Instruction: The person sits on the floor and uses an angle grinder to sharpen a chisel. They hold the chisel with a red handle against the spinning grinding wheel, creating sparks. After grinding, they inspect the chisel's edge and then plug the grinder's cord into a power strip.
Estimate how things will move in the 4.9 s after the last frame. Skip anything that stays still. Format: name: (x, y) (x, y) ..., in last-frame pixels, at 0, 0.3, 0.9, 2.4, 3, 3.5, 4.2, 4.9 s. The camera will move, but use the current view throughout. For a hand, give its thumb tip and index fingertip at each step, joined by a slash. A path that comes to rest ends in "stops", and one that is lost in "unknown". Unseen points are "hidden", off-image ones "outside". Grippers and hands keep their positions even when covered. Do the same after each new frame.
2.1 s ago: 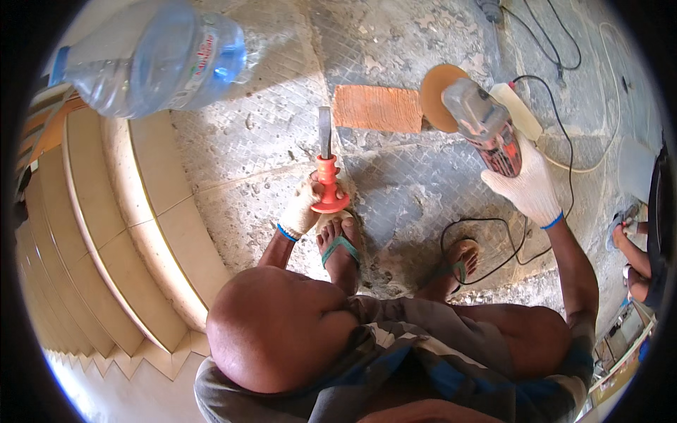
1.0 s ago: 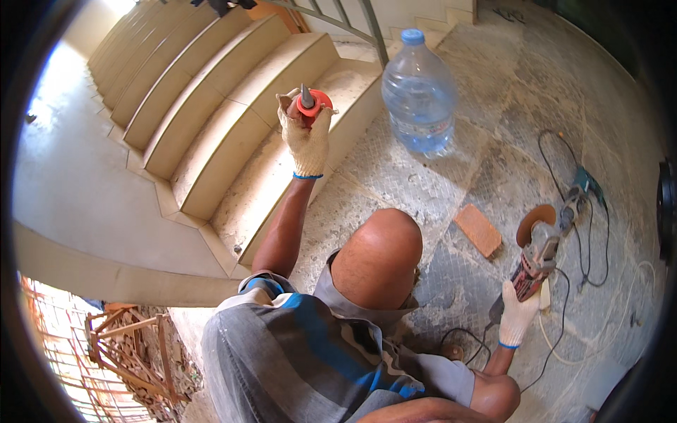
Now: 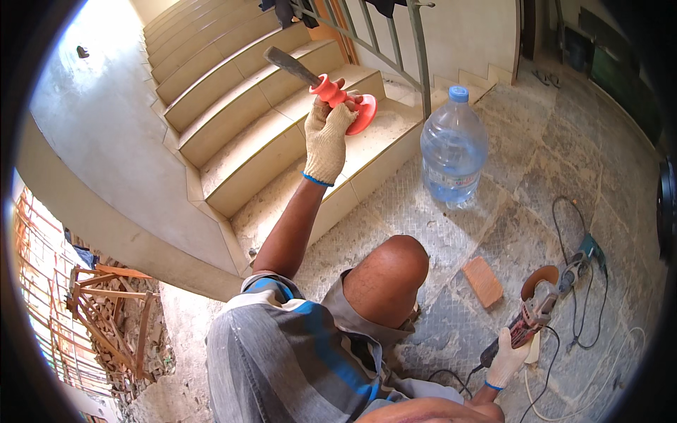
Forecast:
chisel with red handle: (324, 88) (321, 87) (308, 84) (347, 133) (352, 147) (376, 159) (400, 186) (436, 232)
angle grinder with brown disc: (534, 312) (533, 313) (533, 313) (530, 313) (529, 313) (524, 315) (519, 318) (512, 319)
left hand: (346, 103)/(340, 84) (352, 95)/(342, 86) (334, 81)/(325, 77) (361, 153)/(359, 131) (369, 169)/(369, 156) (384, 178)/(382, 161) (401, 208)/(404, 196) (429, 252)/(438, 241)
right hand: (505, 331)/(529, 320) (504, 333)/(529, 322) (503, 331)/(529, 322) (498, 333)/(525, 321) (495, 336)/(526, 322) (492, 336)/(519, 323) (486, 338)/(513, 327) (479, 341)/(505, 333)

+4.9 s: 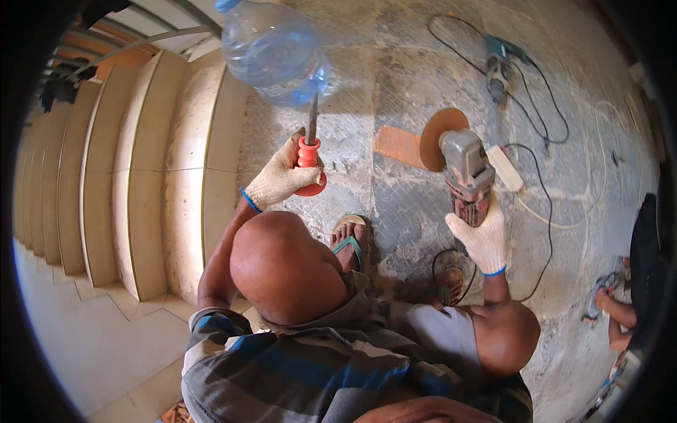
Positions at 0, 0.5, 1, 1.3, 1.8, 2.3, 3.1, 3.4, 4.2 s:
chisel with red handle: (309, 147) (349, 170) (357, 190) (357, 184) (362, 182) (363, 187) (365, 187) (356, 175) (360, 189)
angle grinder with brown disc: (467, 172) (450, 186) (430, 201) (422, 201) (426, 192) (418, 192) (421, 191) (438, 185) (417, 199)
left hand: (319, 173)/(319, 153) (340, 179)/(352, 172) (346, 181)/(356, 188) (351, 170)/(356, 184) (356, 168)/(367, 182) (361, 170)/(375, 176) (347, 180)/(368, 189) (353, 194)/(367, 177) (354, 212)/(361, 202)
right hand: (447, 220)/(469, 190) (436, 231)/(459, 198) (427, 240)/(447, 201) (422, 240)/(442, 197) (424, 235)/(445, 192) (423, 234)/(442, 197) (426, 234)/(445, 201) (433, 228)/(453, 199) (424, 236)/(442, 206)

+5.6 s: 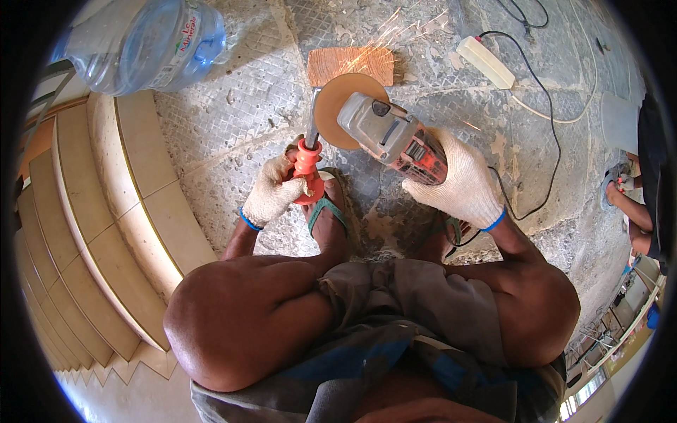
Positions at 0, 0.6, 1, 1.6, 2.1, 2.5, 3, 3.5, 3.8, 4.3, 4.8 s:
chisel with red handle: (309, 149) (306, 150) (307, 151) (303, 151) (299, 152) (300, 152) (299, 153) (289, 161) stops
angle grinder with brown disc: (384, 133) (384, 137) (382, 135) (385, 136) (380, 138) (380, 136) (375, 139) (372, 144) stops
left hand: (310, 183)/(314, 159) (304, 184)/(312, 160) (306, 185)/(311, 160) (302, 184)/(310, 160) (297, 186)/(308, 157) (296, 186)/(307, 160) (295, 188)/(306, 162) (287, 191)/(298, 166) stops

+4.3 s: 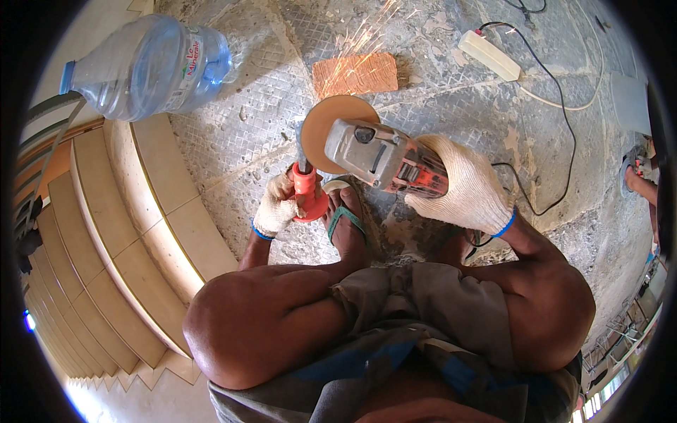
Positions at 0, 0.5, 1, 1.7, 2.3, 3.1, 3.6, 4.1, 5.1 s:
chisel with red handle: (304, 171) (299, 173) (299, 177) (299, 179) (297, 177) (295, 173) stops
left hand: (301, 203)/(313, 177) (300, 204)/(311, 179) (298, 205)/(309, 187) (296, 208)/(309, 185) (291, 207)/(307, 187) (288, 205)/(303, 179) (285, 202)/(299, 178) stops

